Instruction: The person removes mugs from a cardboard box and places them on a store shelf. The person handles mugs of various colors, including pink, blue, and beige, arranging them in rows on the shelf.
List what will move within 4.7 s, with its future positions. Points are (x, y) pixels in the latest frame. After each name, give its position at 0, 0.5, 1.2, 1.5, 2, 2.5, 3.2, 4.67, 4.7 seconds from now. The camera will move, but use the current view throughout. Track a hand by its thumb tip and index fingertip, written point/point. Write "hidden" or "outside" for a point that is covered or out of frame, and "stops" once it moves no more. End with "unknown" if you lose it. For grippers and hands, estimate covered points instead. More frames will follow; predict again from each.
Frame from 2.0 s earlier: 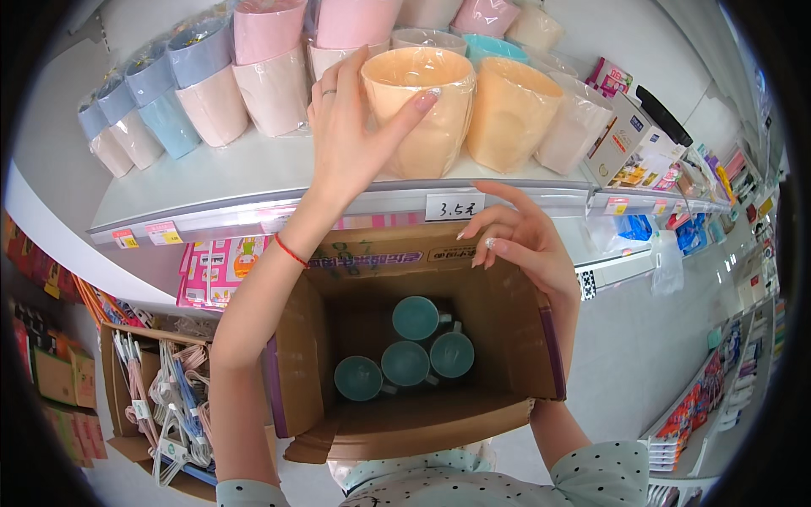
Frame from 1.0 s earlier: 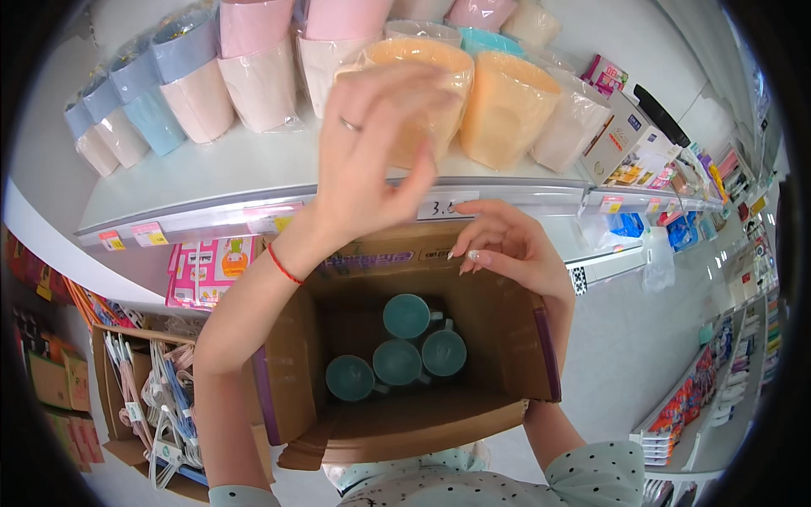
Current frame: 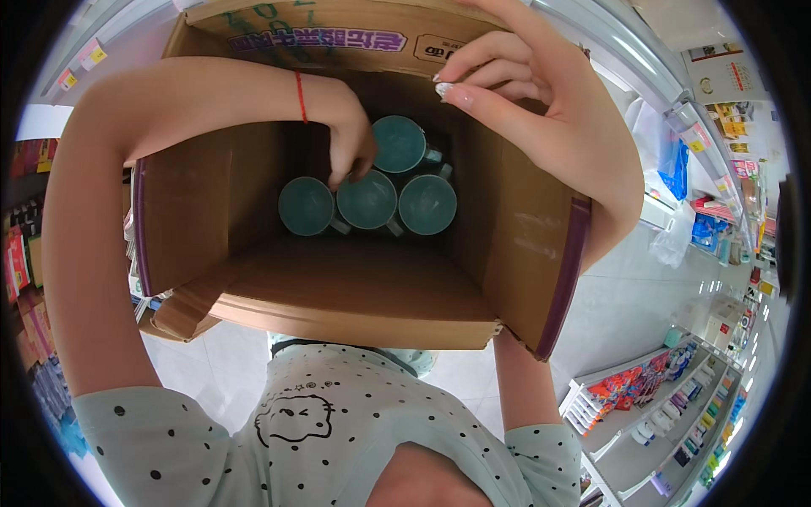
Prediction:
teal plastic-wrapped mug: (367, 202) (364, 193) (379, 189) (363, 180) (419, 141) (475, 85) (488, 97) outside outside
open cardboard box with purple trim: (365, 184) (395, 189) (370, 181) (348, 178) (313, 179) (335, 168) (331, 172) (353, 183) (349, 180)
left hand: (327, 193)/(349, 181) (326, 198)/(339, 174) (351, 159)/(355, 141) (344, 138)/(360, 116) (434, 33)/(548, 52) (522, 41)/(506, 21) (389, 59)/(651, 15) unknown
right hand: (442, 87)/(456, 5) (446, 109)/outside (456, 96)/(453, 10) (459, 142)/(437, 24) (485, 261)/(445, 51) (540, 230)/(522, 22) (454, 229)/(523, 25) (522, 215)/(586, 56) (535, 213)/(596, 57)

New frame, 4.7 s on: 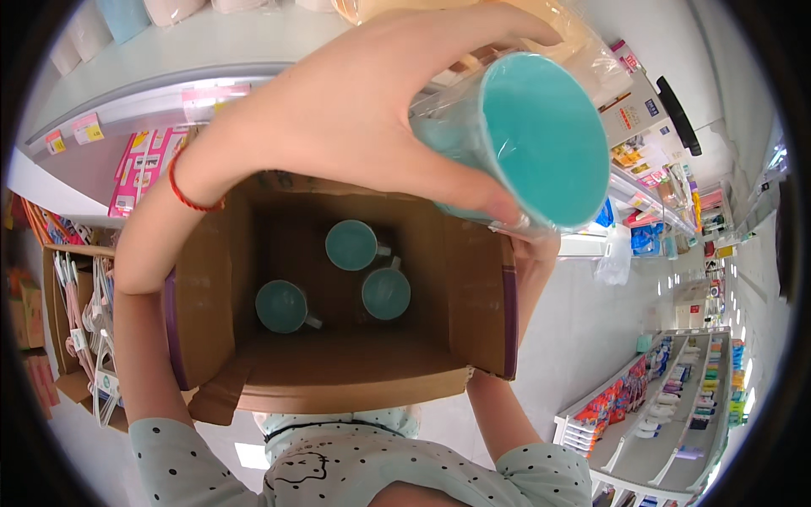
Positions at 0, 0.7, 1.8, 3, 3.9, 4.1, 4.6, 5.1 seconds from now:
teal plastic-wrapped mug: (522, 147) (510, 147) (299, 4) outside stops
teal plastic-wrapped mug: (385, 293) (385, 293) (385, 293) (385, 293) (383, 313) (397, 311) (441, 262) (452, 256)
open cardboard box with purple trim: (345, 281) (330, 293) (337, 273) (357, 286) (362, 288) (353, 286) (352, 279) (345, 280)
left hand: (492, 199)/(558, 53) (510, 213)/(527, 47) outside (371, 308)/(378, 297) (371, 301)/(376, 283) (356, 290)/(355, 265) (359, 290)/(376, 261) (372, 293)/(378, 238)
right hand: (472, 279)/(497, 161) (462, 236)/(493, 131) (432, 238)/(462, 120) (441, 189)/(436, 153) (451, 186)/(446, 157) (453, 179)/(444, 155) (487, 205)/(455, 194) (498, 164)/(466, 162)

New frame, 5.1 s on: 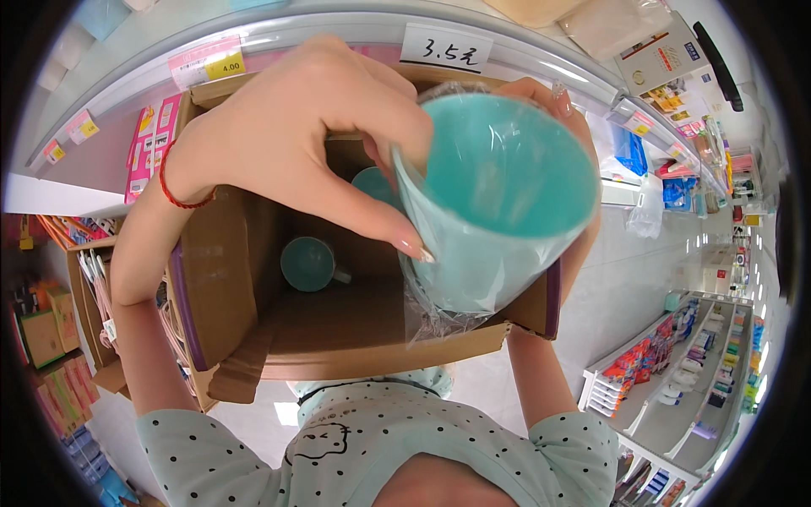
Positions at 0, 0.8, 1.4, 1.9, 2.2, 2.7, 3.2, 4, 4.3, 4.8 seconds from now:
teal plastic-wrapped mug: (492, 203) (477, 177) (478, 140) (461, 176) hidden hidden outside outside outside hidden
open cardboard box with purple trim: (367, 234) (374, 251) (372, 251) (346, 236) (351, 241) (351, 239) (359, 233) (347, 227) (350, 227) (354, 229)
left hand: (398, 251)/(402, 184) (407, 96)/(413, 94) (409, 55)/(444, 21) (380, 220)/(371, 167) unknown
right hand: (540, 96)/(502, 94) (560, 77)/(511, 87) (561, 77)/(515, 88) (546, 92)/(504, 118) (534, 94)/(495, 127) (514, 106)/(488, 132) (500, 117)/(482, 134) stops

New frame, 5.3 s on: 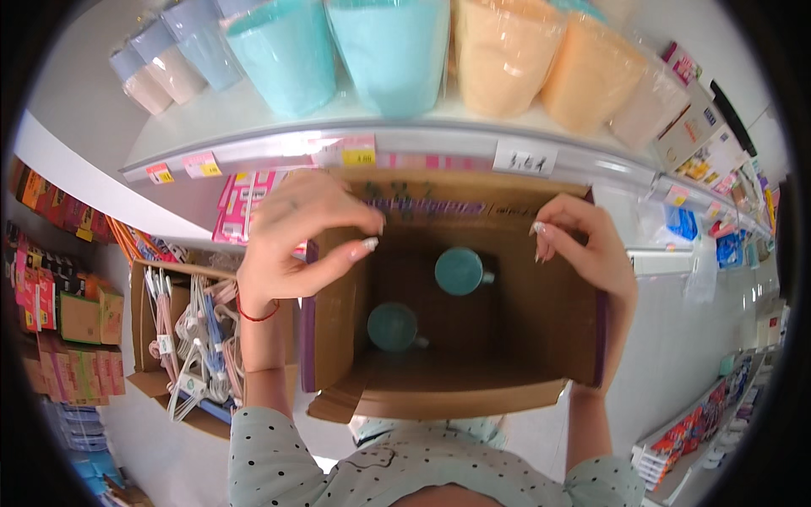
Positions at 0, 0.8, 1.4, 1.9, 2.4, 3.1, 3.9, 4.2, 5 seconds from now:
teal plastic-wrapped mug: (459, 271) (459, 271) (450, 261) (448, 288) (455, 292) (326, 282) (345, 246) (369, 255) (187, 72)
left hand: (362, 242)/(371, 225) (280, 261)/(329, 287) (270, 264)/(321, 292) (275, 258)/(327, 287) (324, 222)/(347, 237) (384, 311)/(324, 174) (368, 265)/(254, 185) (382, 251)/(277, 189) (216, 71)/(165, 65)
right hand: (541, 228)/(541, 232) (451, 301)/(458, 291) (448, 305)/(452, 297) (436, 291)/(430, 294) (431, 261)/(418, 271) (439, 265)/(451, 273) (425, 117)/(335, 151) (412, 120)/(345, 121) (347, 275)/(295, 204)

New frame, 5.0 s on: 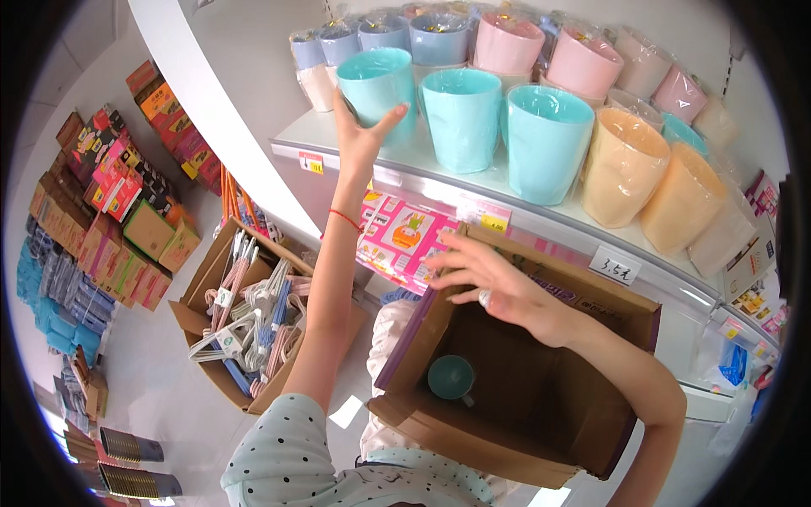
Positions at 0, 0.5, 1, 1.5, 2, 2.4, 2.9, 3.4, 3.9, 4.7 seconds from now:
teal plastic-wrapped mug: (379, 95) (394, 112) stops
teal plastic-wrapped mug: (451, 376) (451, 376) (451, 376) (451, 376) (451, 376) (464, 372) (466, 367) (505, 365) (536, 318) (515, 321)
open cardboard box with purple trim: (520, 361) (520, 361) (520, 361) (511, 366) (503, 367) (501, 365) (503, 369) (509, 369) (516, 358) (516, 358)
left hand: (404, 107)/(358, 78) (420, 124)/(380, 91) (397, 102)/(326, 77) (496, 303)/(508, 280) (499, 299)/(513, 276) (508, 300)/(521, 278) (507, 296)/(519, 277) (500, 289)/(510, 272) (479, 346)/(519, 290) (466, 267)/(494, 251)
right hand: (478, 296)/(444, 238) (452, 358)/(429, 277) (466, 321)/(451, 293) (502, 355)/(498, 347) (501, 388)/(463, 376) (511, 395)/(475, 378) (493, 372)/(489, 371) (502, 360)/(513, 352) (533, 321)/(557, 312) (512, 265)/(506, 233)

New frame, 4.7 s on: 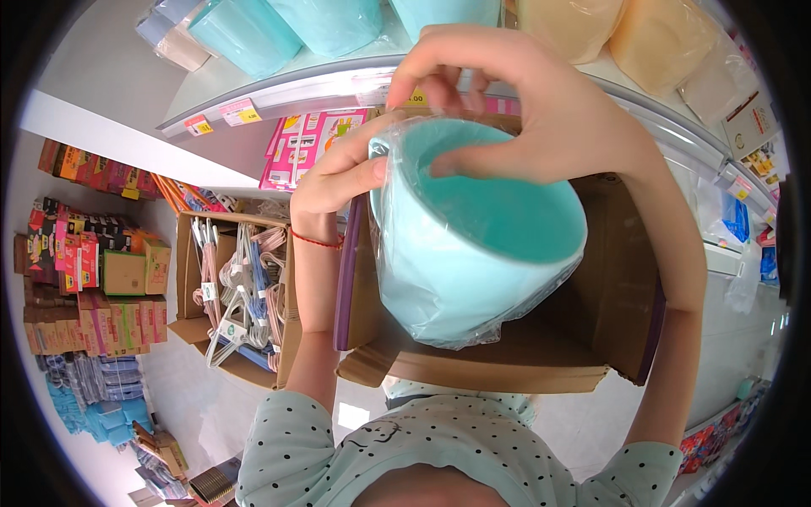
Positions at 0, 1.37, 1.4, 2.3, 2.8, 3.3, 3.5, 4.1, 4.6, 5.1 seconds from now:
teal plastic-wrapped mug: (471, 228) (145, 113) (147, 102) (203, 54) (204, 49) (162, 46) stops
open cardboard box with purple trim: (501, 266) (501, 266) (501, 266) (501, 266) (501, 266) (501, 266) (501, 266) (523, 259) (513, 263) (514, 263)
left hand: (389, 166)/(423, 133) (163, 106)/(138, 128) (166, 92)/(139, 116) (218, 66)/(200, 51) (229, 61)/(206, 50) outside (234, 6)/outside (421, 143)/(427, 137) (434, 156)/(436, 156) (438, 159)/(438, 161)
right hand: (442, 147)/(409, 104) (430, 193)/(368, 61) (431, 192)/(369, 62) (443, 164)/(374, 73) (442, 170)/(372, 82) (443, 161)/(381, 97) (439, 162)/(376, 103) (462, 117)/(436, 116) unknown

